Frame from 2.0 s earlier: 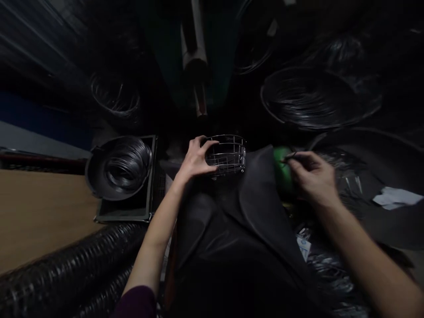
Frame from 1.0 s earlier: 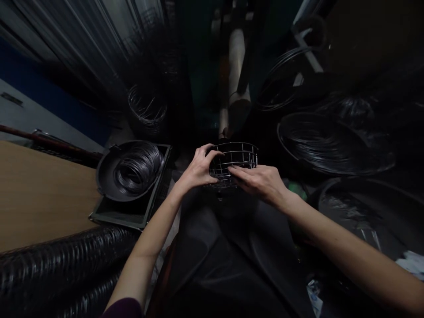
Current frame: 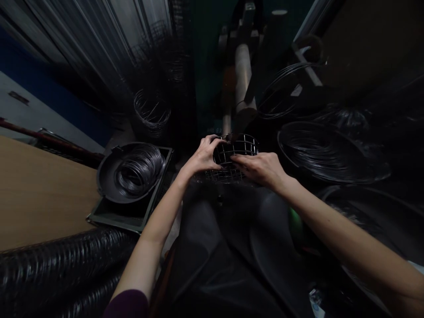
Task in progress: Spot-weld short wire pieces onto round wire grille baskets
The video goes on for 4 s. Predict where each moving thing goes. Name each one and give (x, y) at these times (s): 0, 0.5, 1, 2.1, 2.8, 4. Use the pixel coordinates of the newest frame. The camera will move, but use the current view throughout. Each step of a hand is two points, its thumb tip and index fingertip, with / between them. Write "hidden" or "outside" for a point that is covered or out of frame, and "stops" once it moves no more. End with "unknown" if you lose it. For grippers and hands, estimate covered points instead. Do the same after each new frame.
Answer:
round wire grille basket: (232, 158) (231, 156) (229, 152) (228, 166) (236, 164) (229, 154)
short wire piece: (233, 155) (244, 152) (241, 143) hidden hidden hidden
left hand: (222, 171)/(225, 145) (221, 165)/(222, 141) (220, 155)/(221, 133) (217, 178)/(215, 159) (228, 174)/(228, 155) (226, 157)/(221, 140)
right hand: (235, 163)/(231, 159) (246, 156)/(243, 155) (244, 148)/(243, 146) (252, 192)/(250, 186) (242, 173)/(231, 164) (242, 153)/(240, 151)

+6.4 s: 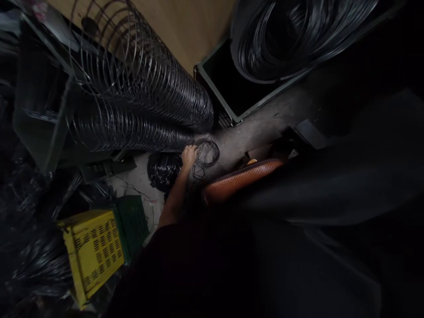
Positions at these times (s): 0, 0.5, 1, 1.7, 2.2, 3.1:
round wire grille basket: (207, 153) (264, 170) outside outside hidden outside

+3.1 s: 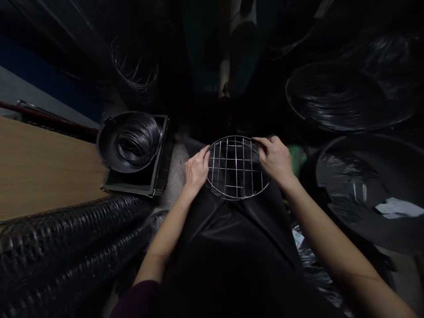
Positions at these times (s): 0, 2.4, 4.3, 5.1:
small wire ring: hidden (77, 155) (240, 169) (238, 166)
left hand: (207, 153)/(208, 146) (73, 171)/(76, 178) unknown
right hand: (258, 145)/(252, 138) (277, 149)/(277, 146) (242, 204)/(265, 184) (272, 171)/(272, 163)

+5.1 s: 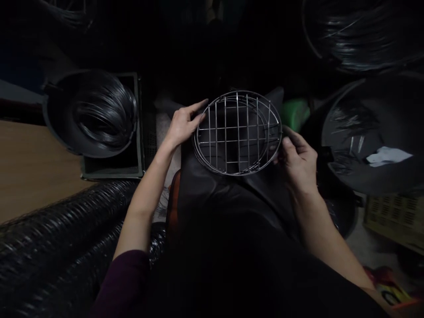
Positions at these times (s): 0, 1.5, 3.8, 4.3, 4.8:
round wire grille basket: (238, 133) (237, 135) (255, 114) (255, 113) (248, 117)
short wire piece: hidden hidden hidden (327, 146) (354, 142)
left hand: (210, 112)/(211, 101) (211, 112)/(215, 103) (228, 140)/(211, 109) (218, 134)/(217, 105) (231, 138)/(234, 93)
right hand: (282, 136)/(279, 126) (242, 173)/(269, 148) unknown

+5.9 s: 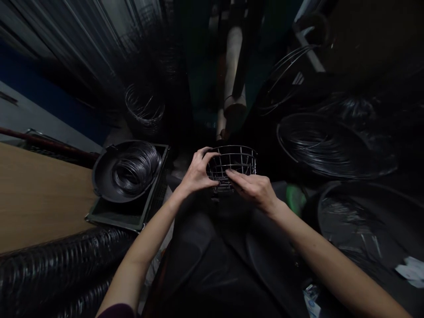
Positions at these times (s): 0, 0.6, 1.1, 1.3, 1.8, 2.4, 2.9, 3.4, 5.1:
round wire grille basket: (231, 168) (229, 155) (226, 156) (224, 152) (222, 147) (216, 146) (226, 166) (227, 163) (222, 143)
short wire piece: (227, 170) (225, 156) (223, 154) (224, 146) (233, 139) hidden hidden hidden hidden
left hand: (217, 181)/(218, 155) (215, 167)/(217, 144) (218, 166)/(217, 141) (218, 159)/(216, 134) (217, 148)/(215, 123) (204, 157)/(184, 134) (219, 178)/(219, 156) (219, 174)/(219, 152) (216, 144)/(211, 113)
right hand: (234, 180)/(222, 174) (230, 165)/(221, 160) (228, 161)/(222, 155) (227, 154)/(222, 147) (232, 140)/(236, 136) (272, 209)/(268, 211) (228, 172)/(227, 169) (233, 173)/(224, 164) (237, 142)/(239, 137)

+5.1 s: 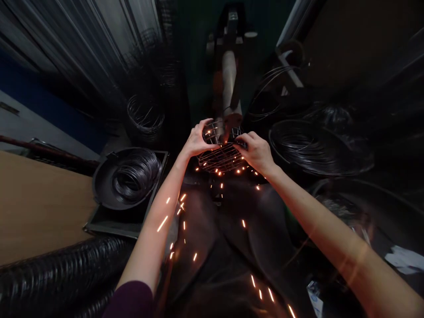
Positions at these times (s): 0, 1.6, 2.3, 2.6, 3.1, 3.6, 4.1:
round wire grille basket: (222, 148) (229, 180) (233, 173) (234, 175) (228, 169) (230, 166) (228, 160)
short wire piece: hidden (345, 226) (287, 202) (254, 188) (226, 167) (228, 165) (226, 159)
left hand: (217, 149)/(211, 121) (218, 189)/(213, 163) (222, 185)/(218, 162) (227, 188)/(228, 167) (220, 185)/(219, 162) (222, 180)/(219, 158) (220, 173)/(218, 150)
right hand: (236, 146)/(237, 142) (344, 224)/(342, 223) unknown

